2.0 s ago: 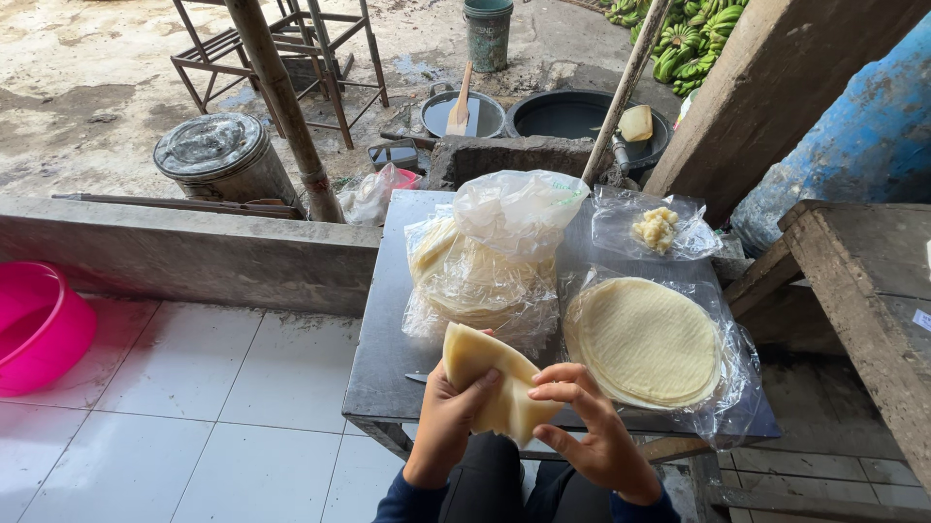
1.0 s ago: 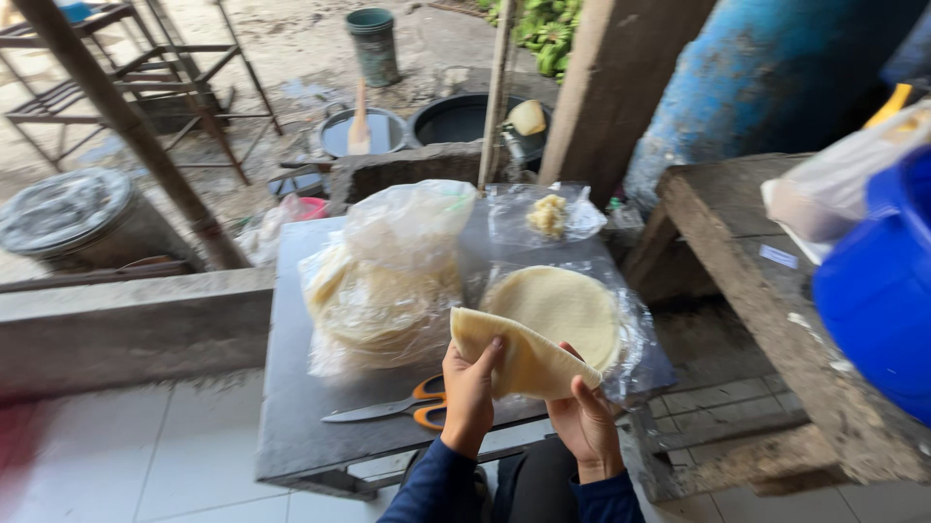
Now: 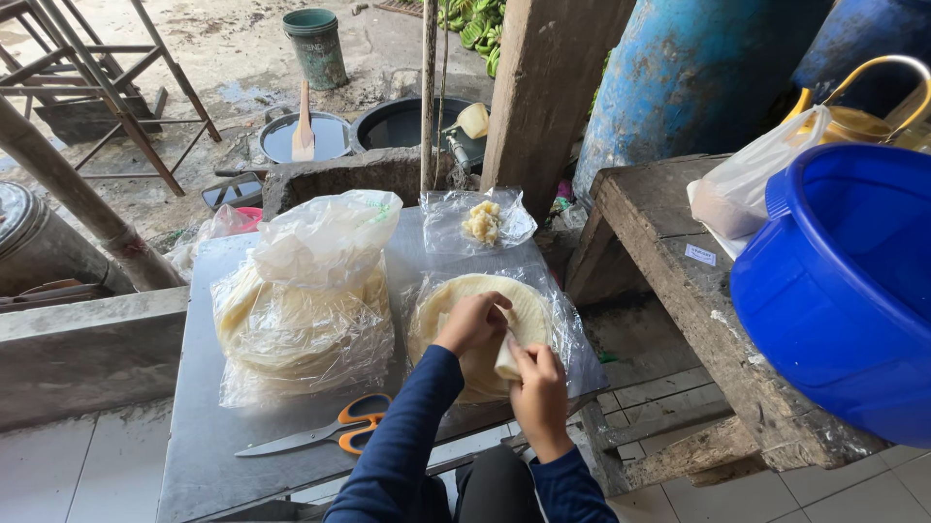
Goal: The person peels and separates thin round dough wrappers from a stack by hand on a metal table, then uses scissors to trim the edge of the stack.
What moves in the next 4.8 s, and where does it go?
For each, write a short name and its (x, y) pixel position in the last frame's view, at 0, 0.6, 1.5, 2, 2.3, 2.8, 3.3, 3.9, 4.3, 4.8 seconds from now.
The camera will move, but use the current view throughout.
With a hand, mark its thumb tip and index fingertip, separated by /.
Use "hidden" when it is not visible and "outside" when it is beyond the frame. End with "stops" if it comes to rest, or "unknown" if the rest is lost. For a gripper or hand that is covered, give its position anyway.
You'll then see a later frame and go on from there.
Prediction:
thin round dough wrapper: (506, 357) (498, 364) (498, 368) (493, 365) (509, 372) (515, 362) (513, 369) (522, 341) (519, 341) (514, 354)
left hand: (502, 326)/(508, 307) (502, 329)/(506, 310) (498, 337)/(520, 322) (499, 334)/(517, 310) (506, 338)/(515, 309) (499, 338)/(496, 310) (505, 350)/(507, 318) (500, 342)/(503, 309) (500, 342)/(503, 315) (501, 350)/(495, 311)
right hand: (518, 371)/(513, 339) (509, 385)/(498, 347) (505, 376)/(523, 364) (511, 362)/(517, 348) (530, 357)/(533, 331) (525, 357)/(527, 345) (514, 362)/(521, 343) (520, 325)/(527, 308) (525, 323)/(519, 310) (537, 353)/(519, 342)

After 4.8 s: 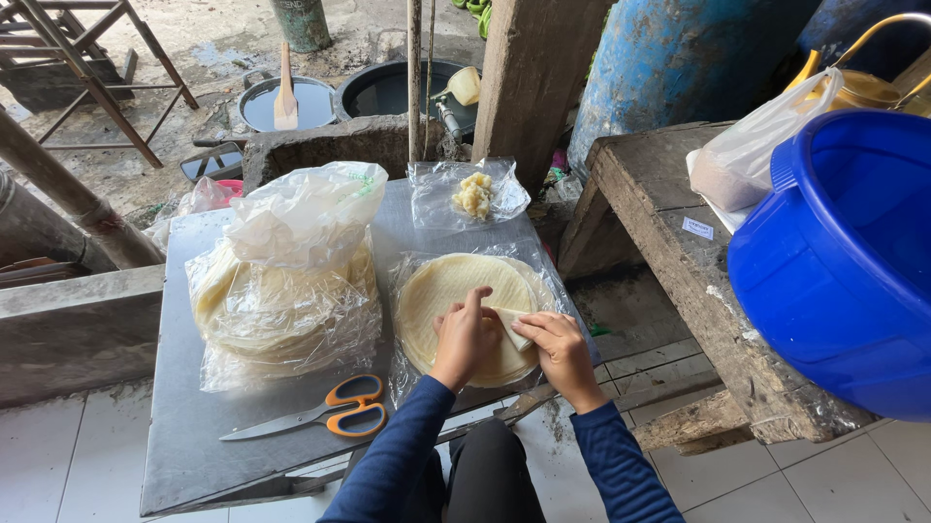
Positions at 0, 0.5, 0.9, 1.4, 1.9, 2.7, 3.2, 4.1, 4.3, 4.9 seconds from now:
thin round dough wrapper: (509, 337) (509, 339) (512, 337) (513, 338) (510, 339) (489, 344) (482, 356) (512, 335) (512, 335) (505, 342)
left hand: (496, 332)/(489, 292) (504, 314)/(484, 291) (500, 313)/(485, 290) (499, 317)/(492, 289) (488, 320)/(495, 294) (479, 306)/(475, 291) (487, 315)/(479, 294) (491, 329)/(497, 305) (491, 325)/(496, 303) (489, 320)/(486, 294)
right hand: (533, 336)/(515, 325) (539, 337)/(520, 326) (541, 339)/(529, 330) (522, 335)/(542, 318) (510, 338)/(529, 314) (510, 357)/(498, 330) (502, 366)/(485, 335) (522, 349)/(528, 311) (542, 337)/(527, 310) (533, 355)/(510, 336)

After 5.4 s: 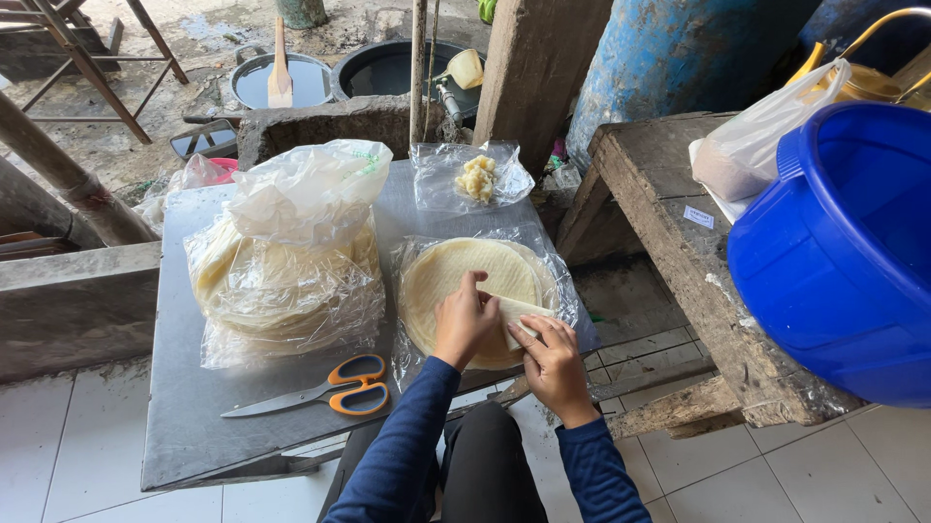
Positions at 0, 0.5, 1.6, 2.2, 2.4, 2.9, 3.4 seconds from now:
thin round dough wrapper: (506, 325) (511, 322) (522, 313) (483, 330) (480, 331) (464, 338) (476, 326)
left hand: (496, 302)/(484, 275) (515, 334)/(487, 275) (510, 324)/(504, 287) (498, 285)/(479, 268) (492, 278)/(475, 268) (483, 299)/(464, 276) (478, 311)/(466, 274)
right hand: (529, 348)/(510, 324) (528, 315)/(544, 302) (518, 315)/(535, 304) (497, 334)/(489, 305) (498, 336)/(487, 307) (460, 350)/(463, 331) (474, 328)/(489, 311)

